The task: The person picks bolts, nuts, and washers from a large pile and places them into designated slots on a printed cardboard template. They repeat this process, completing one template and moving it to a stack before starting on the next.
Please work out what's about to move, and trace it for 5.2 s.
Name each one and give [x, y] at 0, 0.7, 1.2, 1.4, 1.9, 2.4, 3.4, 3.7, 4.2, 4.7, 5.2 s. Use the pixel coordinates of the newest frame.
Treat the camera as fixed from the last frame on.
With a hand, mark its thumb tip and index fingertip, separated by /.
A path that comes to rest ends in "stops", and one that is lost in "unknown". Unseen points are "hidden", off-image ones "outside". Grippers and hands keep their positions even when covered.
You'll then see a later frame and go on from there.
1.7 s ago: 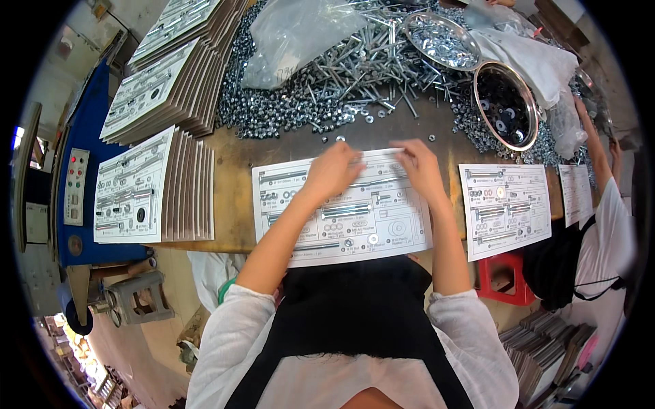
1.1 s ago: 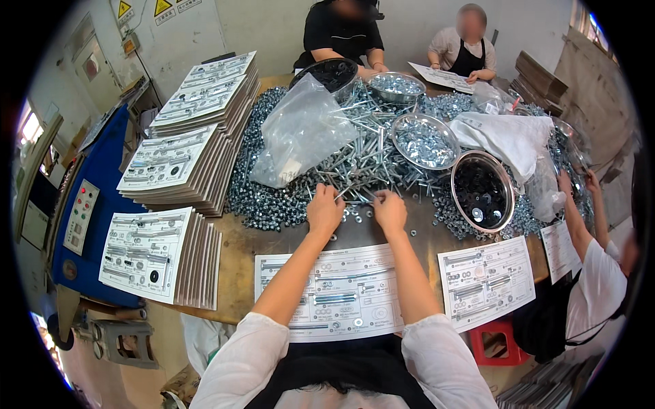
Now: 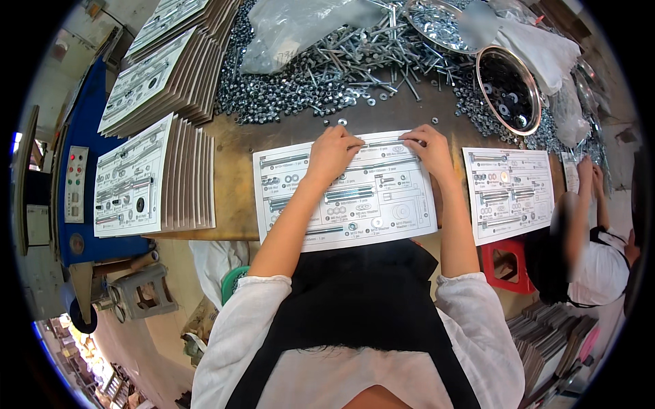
L-shaped hex key: hidden hidden hidden hidden [436, 57] [417, 89] [421, 200] stops
large black plastic washer: hidden hidden hidden hidden hidden hidden hidden hidden [510, 105] [403, 212] [401, 212]
left hand: [356, 149]/[359, 145] [360, 139]/[361, 131] [343, 148]/[347, 145] [345, 150]/[349, 147] [355, 157]/[358, 155] [351, 151]/[351, 128] [390, 200]/[395, 188] [387, 190]/[394, 184] [365, 190]/[371, 184] [337, 179]/[344, 173] [272, 177]/[274, 169]
right hand: [407, 144]/[403, 137] [427, 74]/[424, 75] [427, 59]/[418, 64] [432, 57]/[424, 62] [444, 46]/[441, 44] [418, 86]/[422, 103] [471, 159]/[473, 152] [503, 100]/[510, 97] [512, 95]/[508, 92] [403, 213]/[406, 208] [410, 196]/[411, 190]

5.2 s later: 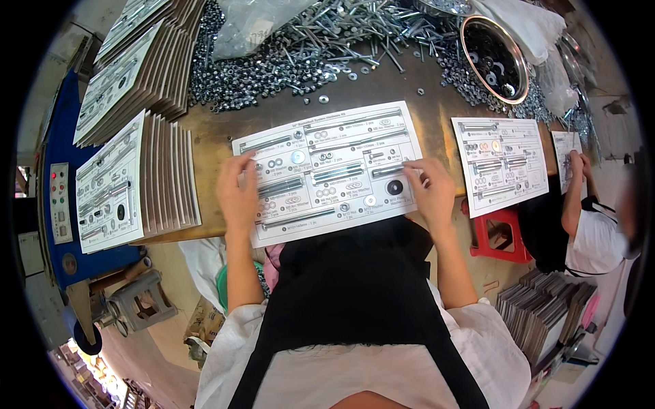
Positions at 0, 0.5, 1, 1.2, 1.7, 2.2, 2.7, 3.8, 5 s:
bunch of steel lock nuts: hidden hidden hidden hidden hidden [319, 98] [290, 104] [289, 107] [326, 193]
left hand: [255, 162]/[256, 153] [241, 111]/[240, 105] [279, 90]/[275, 92] [289, 99]/[284, 97] [267, 110]/[268, 108] [289, 106]/[286, 100] [293, 115]/[287, 106] [276, 107]/[271, 101] [243, 111]/[241, 108]
right hand: [403, 169]/[403, 163] [294, 93]/[294, 90] [292, 103]/[295, 101] [311, 102]/[312, 98] [319, 107]/[317, 100] [319, 100]/[319, 93] [302, 103]/[302, 95] [298, 109]/[293, 104] [325, 91]/[324, 87]

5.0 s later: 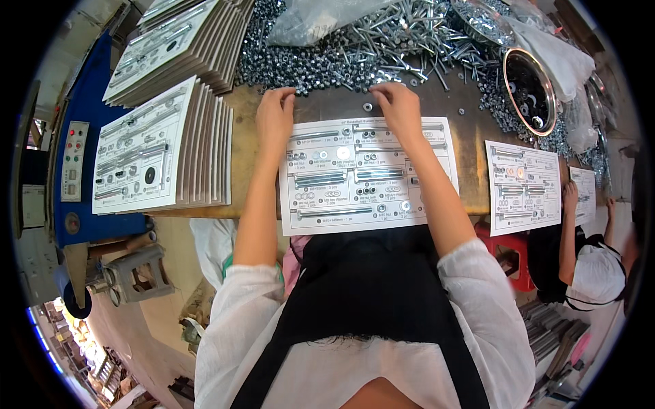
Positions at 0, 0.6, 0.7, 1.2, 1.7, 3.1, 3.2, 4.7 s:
bunch of steel lock nuts: hidden [358, 91] [358, 96] [302, 197] stops
left hand: [294, 101]/[292, 98] [282, 122]/[277, 117] [281, 123]/[277, 118] [295, 200]/[291, 184] [292, 199]/[289, 188] [297, 210]/[294, 201] [297, 210]/[294, 201] [276, 199]/[273, 197]
right hand: [376, 97]/[375, 93] [355, 96]/[359, 90] [355, 99]/[358, 94] [316, 200]/[314, 193] [323, 190]/[321, 181] [461, 175]/[459, 160] stops

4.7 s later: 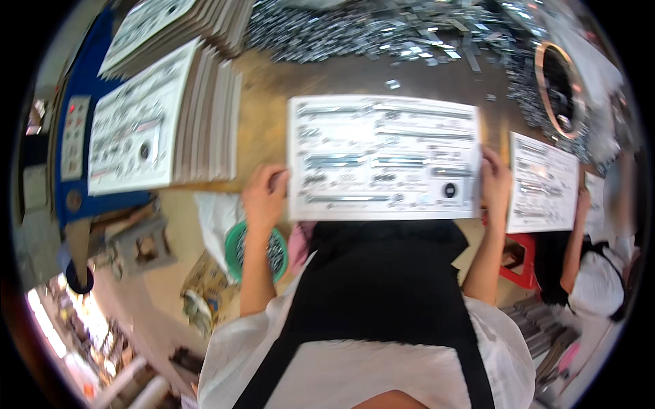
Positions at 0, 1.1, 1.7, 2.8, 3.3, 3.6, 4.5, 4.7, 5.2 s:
handful of silver washers: hidden hidden outside outside [404, 65] [421, 56] stops
left hand: [285, 174]/[282, 171] [275, 156]/[272, 156] [283, 152]/[281, 150] [274, 154]/[270, 154] [263, 170]/[261, 168] [359, 116]/[355, 111] [359, 83]/[355, 79] stops
right hand: [486, 162]/[485, 148] outside outside outside [390, 69]/[388, 62] [423, 64]/[416, 55] [393, 90]/[392, 88] [386, 86]/[387, 84] [370, 75]/[368, 73]

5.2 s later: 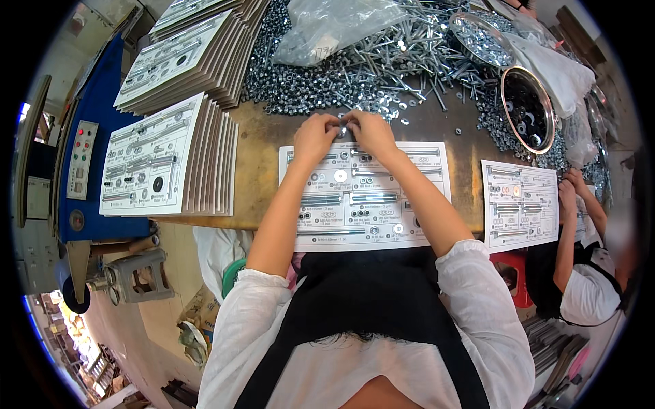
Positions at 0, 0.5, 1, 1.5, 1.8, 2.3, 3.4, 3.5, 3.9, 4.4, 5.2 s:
small stack of curved washers: [341, 125] [340, 130] [339, 130] [360, 150] [388, 211] stops
small stack of curved washers: hidden hidden hidden hidden hidden hidden [345, 129] [335, 132] [344, 128] [339, 128] [327, 215]
left hand: [336, 130]/[334, 125] [332, 135]/[323, 135] [338, 136]/[329, 130] [362, 158]/[355, 147] [383, 220]/[381, 210] [372, 129]/[367, 122] [335, 130]/[332, 129] [328, 128]/[326, 127] [336, 123]/[338, 123] [337, 135]/[336, 123] [329, 221]/[329, 209]
right hand: [348, 125]/[347, 122] [349, 126]/[346, 121] [348, 127]/[345, 121] [381, 127]/[375, 118] [430, 146]/[424, 137] [384, 122]/[384, 114] [357, 128]/[355, 124] [343, 131]/[342, 128] [356, 130]/[353, 128] [355, 129]/[350, 122] [377, 140]/[368, 134]

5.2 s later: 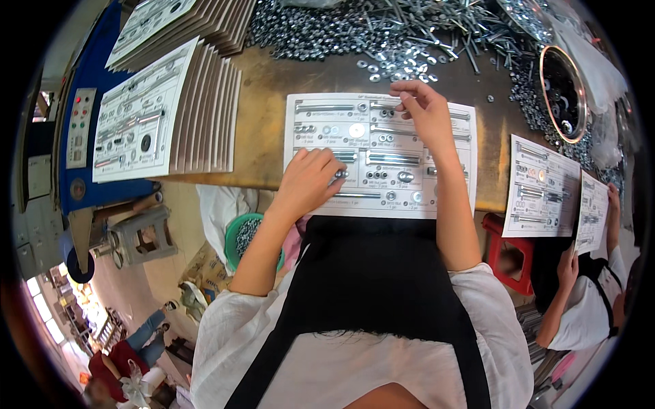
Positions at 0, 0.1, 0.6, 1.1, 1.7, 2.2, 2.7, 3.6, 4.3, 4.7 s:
printed cardboard template: [380, 156] [380, 156] [380, 156] [380, 156] [380, 156] [380, 156] [381, 156] [356, 129] [146, 106] [148, 116]
small silver washers: hidden hidden [388, 76] [400, 84] [440, 115] [443, 117] [442, 120] [442, 120] hidden hidden
left hand: [341, 181]/[342, 167] [345, 185]/[346, 170] [375, 78]/[366, 75] [394, 93]/[398, 86] [443, 121]/[447, 108] [447, 125]/[450, 107] [267, 170]/[263, 172] [212, 208]/[210, 167] [89, 162]/[93, 140] [96, 166]/[99, 146]
right hand: [403, 94]/[393, 87] [405, 96]/[396, 88] [401, 84]/[402, 79] [408, 82]/[404, 76] [457, 117]/[451, 105] [488, 144]/[483, 134] [477, 136]/[474, 130] [535, 113]/[521, 96] [201, 61]/[200, 56] [184, 79]/[187, 73]

